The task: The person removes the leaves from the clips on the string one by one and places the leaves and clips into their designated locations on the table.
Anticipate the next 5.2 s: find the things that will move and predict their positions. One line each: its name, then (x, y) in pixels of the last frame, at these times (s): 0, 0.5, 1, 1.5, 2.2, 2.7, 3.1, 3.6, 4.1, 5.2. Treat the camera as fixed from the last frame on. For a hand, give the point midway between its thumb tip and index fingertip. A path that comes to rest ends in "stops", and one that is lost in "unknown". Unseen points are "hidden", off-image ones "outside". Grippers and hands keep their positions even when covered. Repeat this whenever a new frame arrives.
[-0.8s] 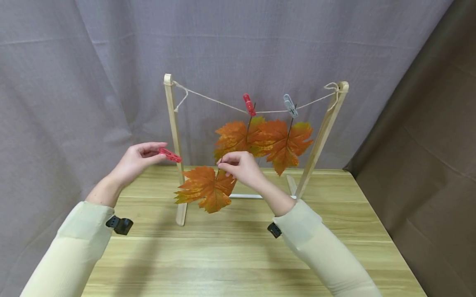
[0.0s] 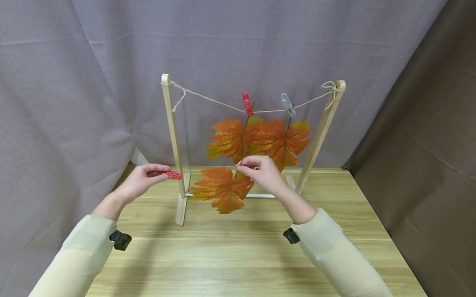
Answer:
red clothespin: (172, 175) (172, 183) (170, 190) (167, 198) (159, 212) (160, 220) (160, 222) stops
orange maple leaf: (224, 189) (251, 193) (274, 195) (304, 204) (321, 221) (322, 231) (322, 232) (318, 236) stops
left hand: (178, 172) (178, 184) (176, 190) (173, 198) (165, 212) (166, 221) (166, 224) (166, 216) (167, 191) (185, 159)
right hand: (245, 168) (274, 173) (298, 174) (332, 182) (346, 202) (346, 212) (351, 215) (355, 210) (354, 195) (324, 159)

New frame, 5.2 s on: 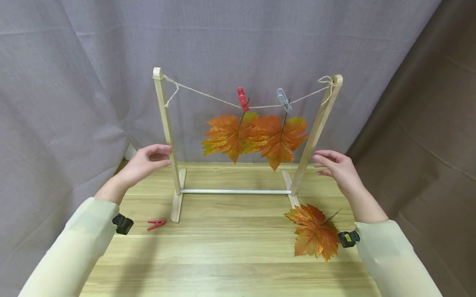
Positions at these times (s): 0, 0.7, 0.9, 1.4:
left hand: (180, 156) (194, 131) (199, 126) (215, 113)
right hand: (321, 155) (294, 137) (288, 133) (275, 127)

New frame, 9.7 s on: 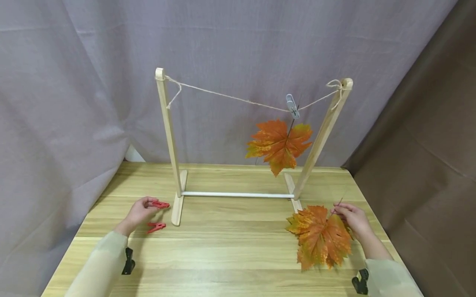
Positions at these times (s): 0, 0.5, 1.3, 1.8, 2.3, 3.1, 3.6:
red clothespin: (159, 205) (161, 208) (161, 214) stops
left hand: (168, 205) (168, 208) (164, 207) (164, 192) (175, 176) (202, 145) (231, 123)
right hand: (340, 204) (339, 207) (348, 208) (349, 194) (345, 178) (325, 151) (312, 134)

